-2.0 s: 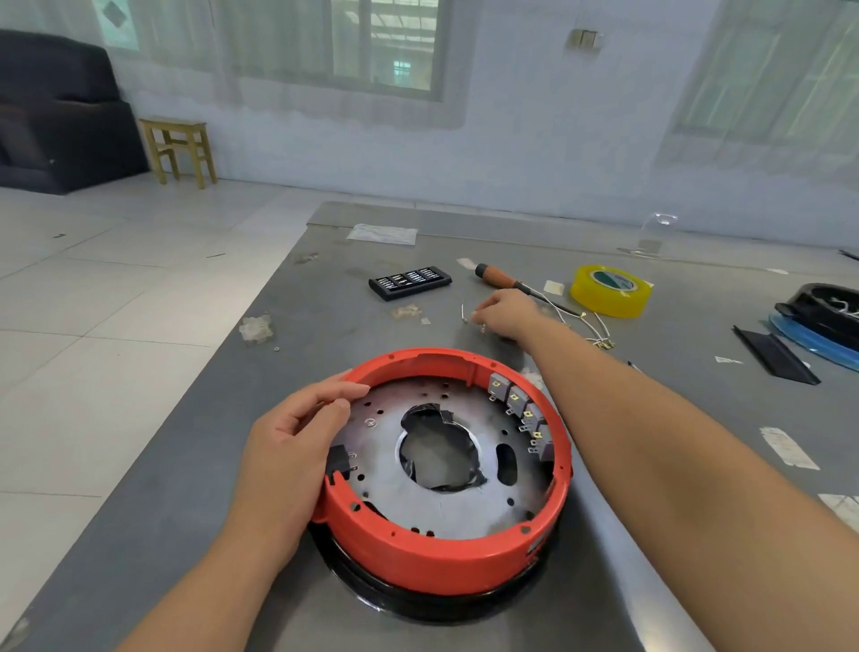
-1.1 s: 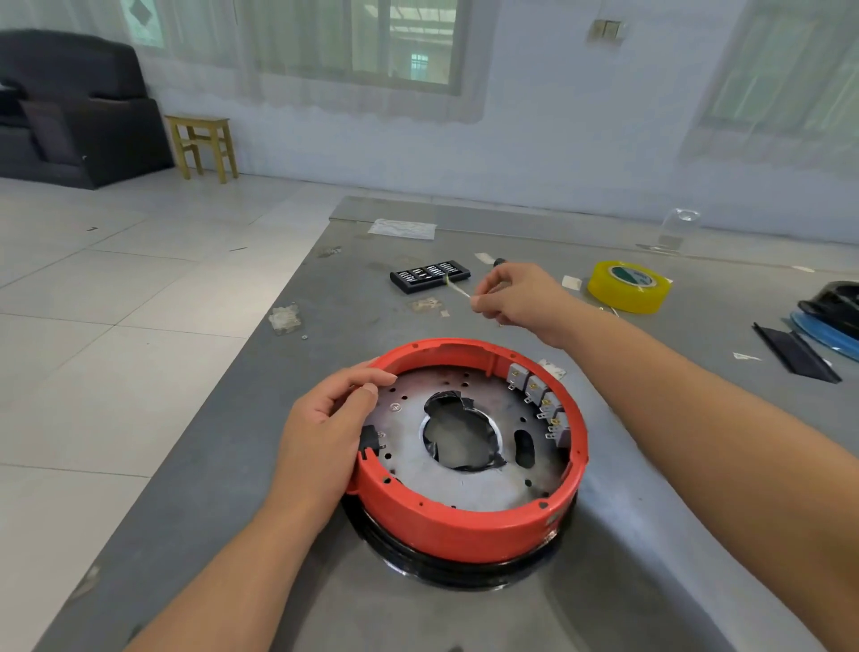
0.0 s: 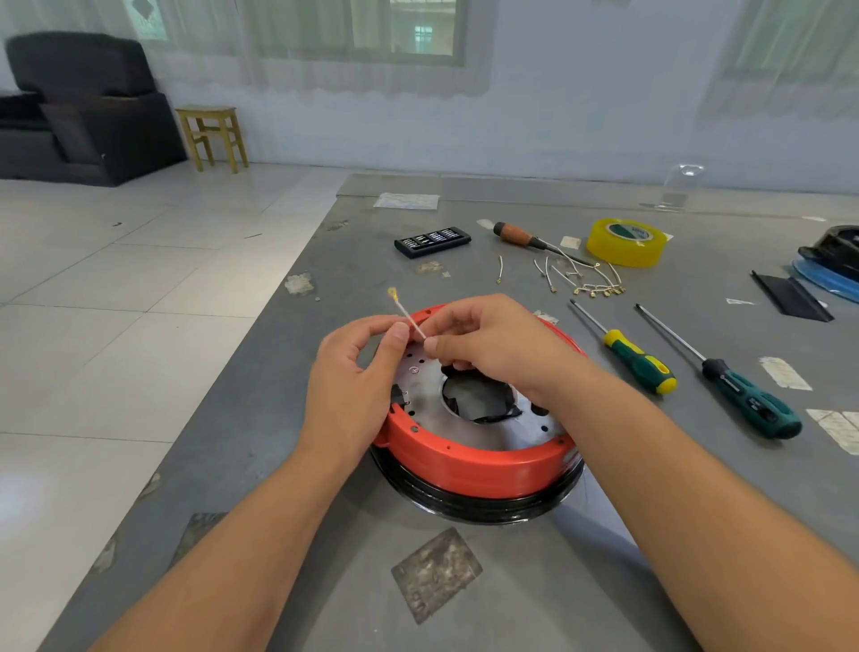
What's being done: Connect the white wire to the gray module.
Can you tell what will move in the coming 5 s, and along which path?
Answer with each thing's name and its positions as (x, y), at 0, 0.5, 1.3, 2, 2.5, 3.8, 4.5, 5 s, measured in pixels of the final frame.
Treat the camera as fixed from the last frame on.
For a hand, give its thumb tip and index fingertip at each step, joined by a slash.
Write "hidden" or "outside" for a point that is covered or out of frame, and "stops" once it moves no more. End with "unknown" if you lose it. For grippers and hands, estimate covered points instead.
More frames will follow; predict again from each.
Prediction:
short white wire with terminals: (408, 316) (440, 306) (440, 340) (456, 339) (448, 341) (435, 367) stops
left hand: (400, 324)/(414, 327) (418, 350)/(421, 349) (412, 354)/(414, 363) (410, 343)/(421, 356) (412, 355)/(416, 361) (379, 409)/(399, 362) (368, 375)/(393, 337) (396, 364)/(392, 379)
right hand: (425, 349)/(421, 341) (421, 343)/(434, 334) (437, 338)/(435, 338) (437, 343)/(435, 347) (431, 353)/(432, 355) (419, 381)/(416, 384) (418, 380)/(417, 382) (436, 368)/(432, 369)

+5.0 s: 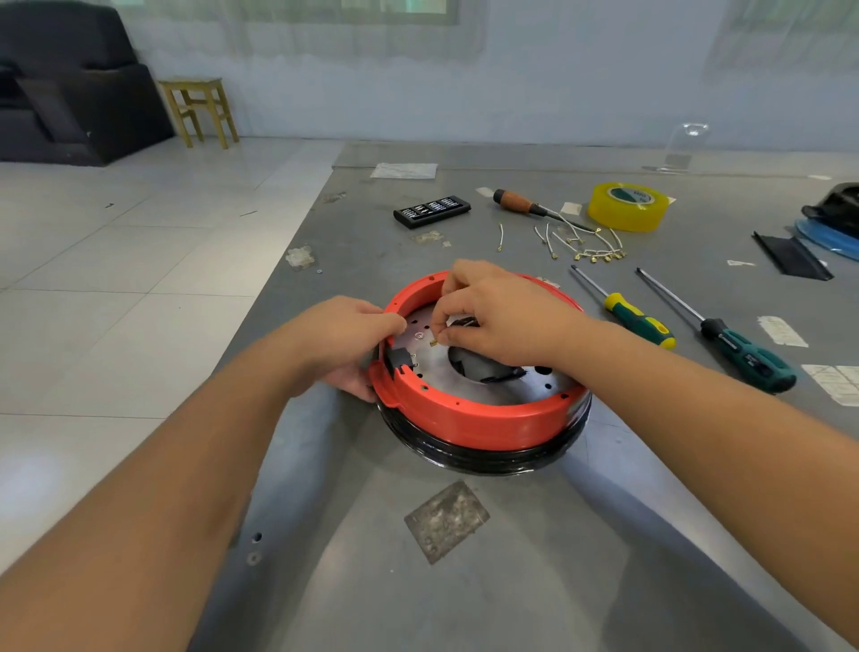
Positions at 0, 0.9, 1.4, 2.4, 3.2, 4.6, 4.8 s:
round red and black housing: (482, 376) (434, 262) (432, 247) (430, 247) (430, 247) (413, 229) (395, 222)
short white wire with terminals: (442, 332) (437, 282) (431, 280) (425, 297) (424, 292) (413, 269) (413, 269)
left hand: (401, 331)/(398, 345) (396, 324)/(382, 322) (396, 321)/(359, 299) (397, 331)/(372, 297) (396, 326)/(371, 295) (401, 303)/(345, 276) (393, 296)/(332, 273)
right hand: (441, 334)/(437, 335) (432, 303)/(442, 274) (426, 302)/(433, 294) (425, 313)/(424, 304) (423, 316)/(423, 308) (452, 326)/(452, 287) (502, 311)/(510, 292)

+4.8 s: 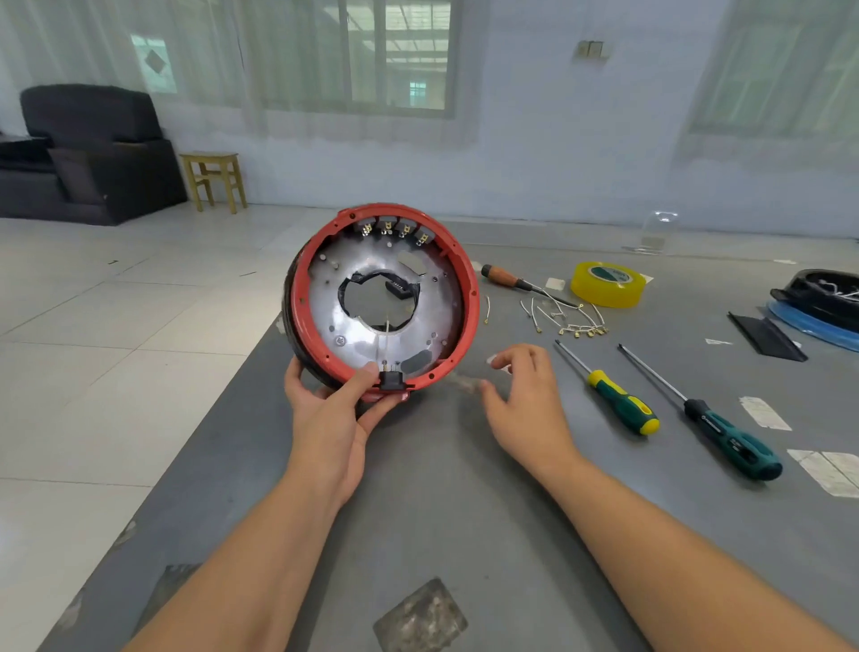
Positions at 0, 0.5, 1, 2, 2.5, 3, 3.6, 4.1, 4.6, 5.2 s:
round red and black housing: (381, 298) (369, 295) (367, 294) (390, 299) (405, 298) (413, 301) (411, 301) stops
white wire with ring terminal: (487, 308) (487, 308) (477, 340) (462, 332) (420, 310) (420, 318) (417, 318) (414, 317) (404, 319) (401, 318)
left hand: (376, 369)/(317, 344) (369, 366)/(309, 344) (369, 367)/(309, 345) (385, 375)/(326, 349) (393, 378)/(334, 341) stops
right hand: (485, 385)/(493, 367) (466, 327)/(481, 310) (502, 369)/(498, 378) (433, 358)/(443, 355) (402, 352)/(408, 347) (408, 359)/(414, 354) (408, 361)/(415, 356) (407, 363)/(414, 357) (407, 362)/(409, 354) (403, 365)/(402, 358)

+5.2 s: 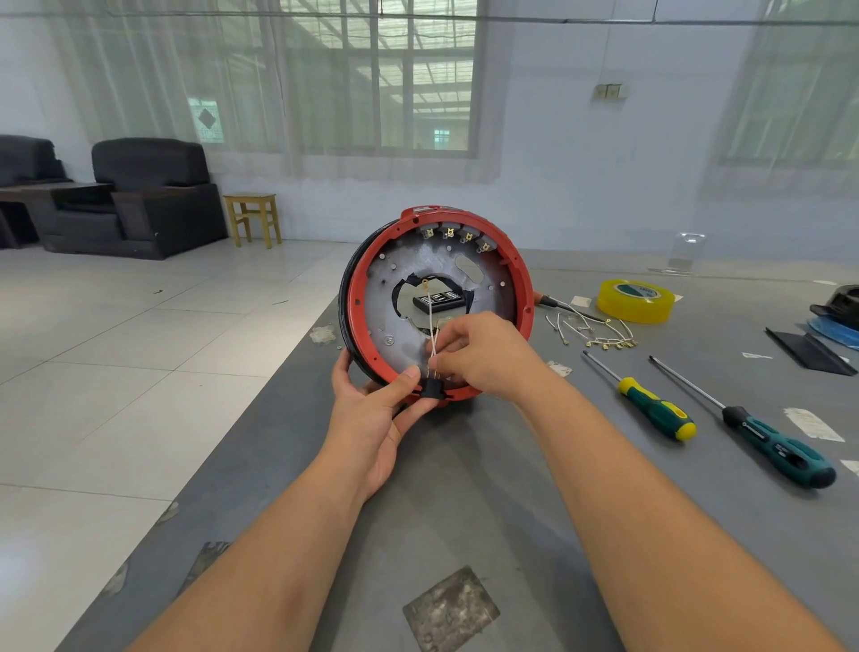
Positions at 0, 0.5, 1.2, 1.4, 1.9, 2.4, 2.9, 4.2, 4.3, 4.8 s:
white wire with ring terminal: (431, 317) (429, 317) (434, 323) (435, 323) (427, 320) (418, 321) (418, 321) (457, 334) (456, 323) (445, 318)
left hand: (418, 372)/(363, 341) (417, 373)/(359, 344) (418, 376)/(358, 343) (417, 376)/(359, 344) (414, 370)/(356, 343) (405, 360)/(369, 351) (421, 372)/(364, 353) (443, 389)/(373, 354) stops
right hand: (432, 364)/(432, 356) (431, 363)/(432, 358) (437, 364)/(453, 376) (436, 367)/(458, 372) (430, 346)/(445, 365) (453, 389)/(466, 380) (456, 392)/(462, 378) (442, 348)/(452, 319) (438, 347)/(440, 321) (431, 356)/(414, 322)

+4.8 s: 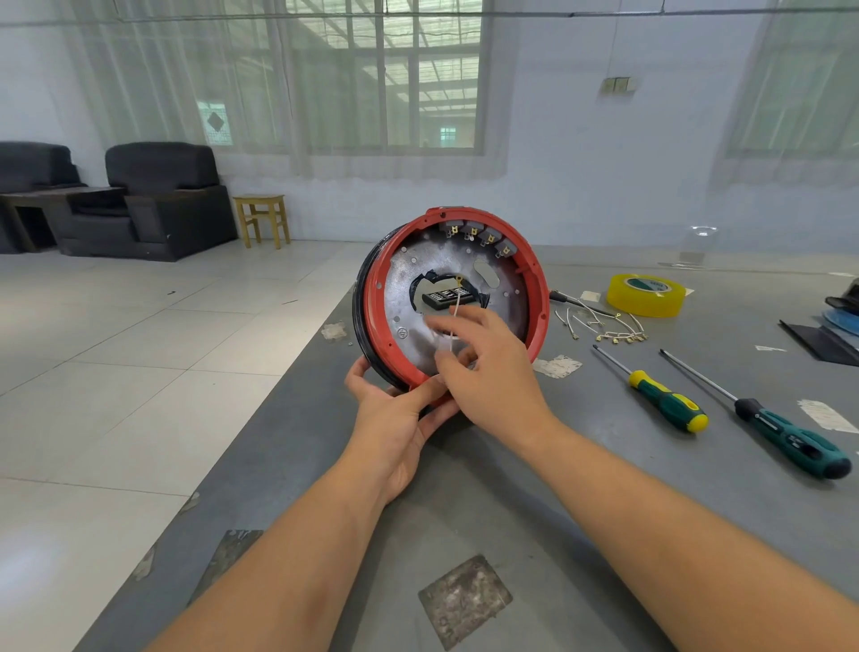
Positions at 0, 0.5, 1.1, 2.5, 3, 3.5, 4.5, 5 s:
round red and black housing: (451, 302) (452, 301) (447, 302) (486, 315) (462, 360) stops
left hand: (451, 379)/(381, 347) (449, 382)/(382, 347) (440, 372)/(374, 348) (479, 344)/(404, 334) (433, 361)/(372, 396) (627, 377)/(618, 352) (644, 385)/(644, 361) (642, 385)/(644, 361)
right hand: (441, 349)/(425, 316) (465, 367)/(452, 356) (466, 385)/(466, 358) (538, 350)/(535, 340) (522, 349)/(510, 354) (616, 321)/(610, 329) (615, 340)/(612, 340) (613, 340)/(608, 340)

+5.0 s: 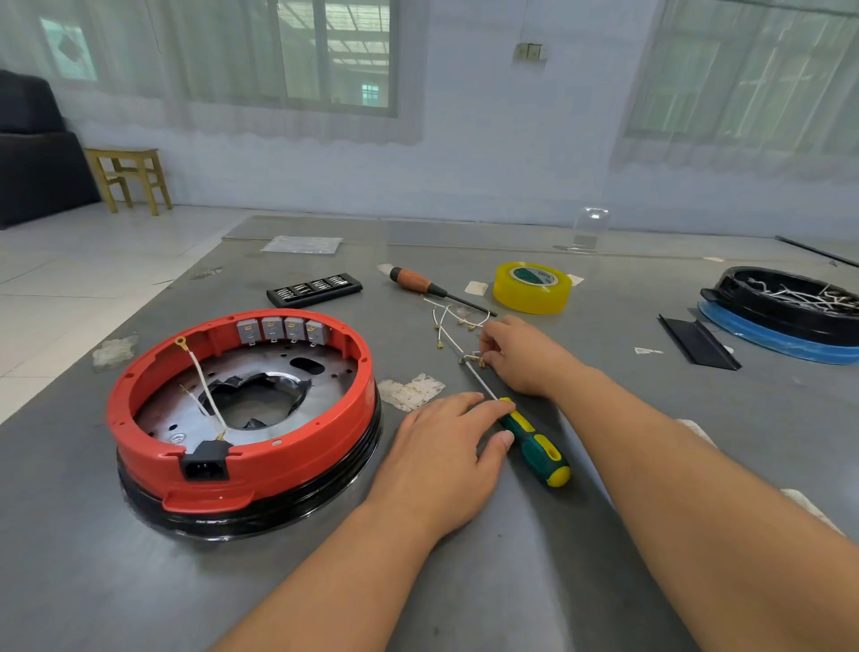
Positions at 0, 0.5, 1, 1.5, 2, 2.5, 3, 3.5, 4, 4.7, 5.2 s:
branched white wire harness: (463, 328) (463, 328) (463, 294) (448, 323) (400, 291) (387, 318) (373, 326) (371, 333) (361, 316) (348, 291) (277, 277)
left hand: (503, 424)/(510, 388) (504, 425)/(509, 389) (459, 378)/(441, 348) (434, 376)/(442, 386) (360, 357)/(364, 370) (200, 365)/(199, 305) (217, 385)/(233, 367) (183, 370)/(205, 355) (188, 367)/(214, 342) (194, 386)/(226, 369) (203, 417)/(220, 363)
right hand: (488, 350)/(482, 351) (484, 353)/(480, 355) (479, 332)/(479, 332) (470, 377)/(462, 373) (407, 351)/(400, 356) (376, 359)/(362, 369) (373, 367)/(354, 368) (407, 374)/(392, 349) (399, 366)/(401, 345) (396, 350)/(408, 337) (329, 295)/(320, 280)

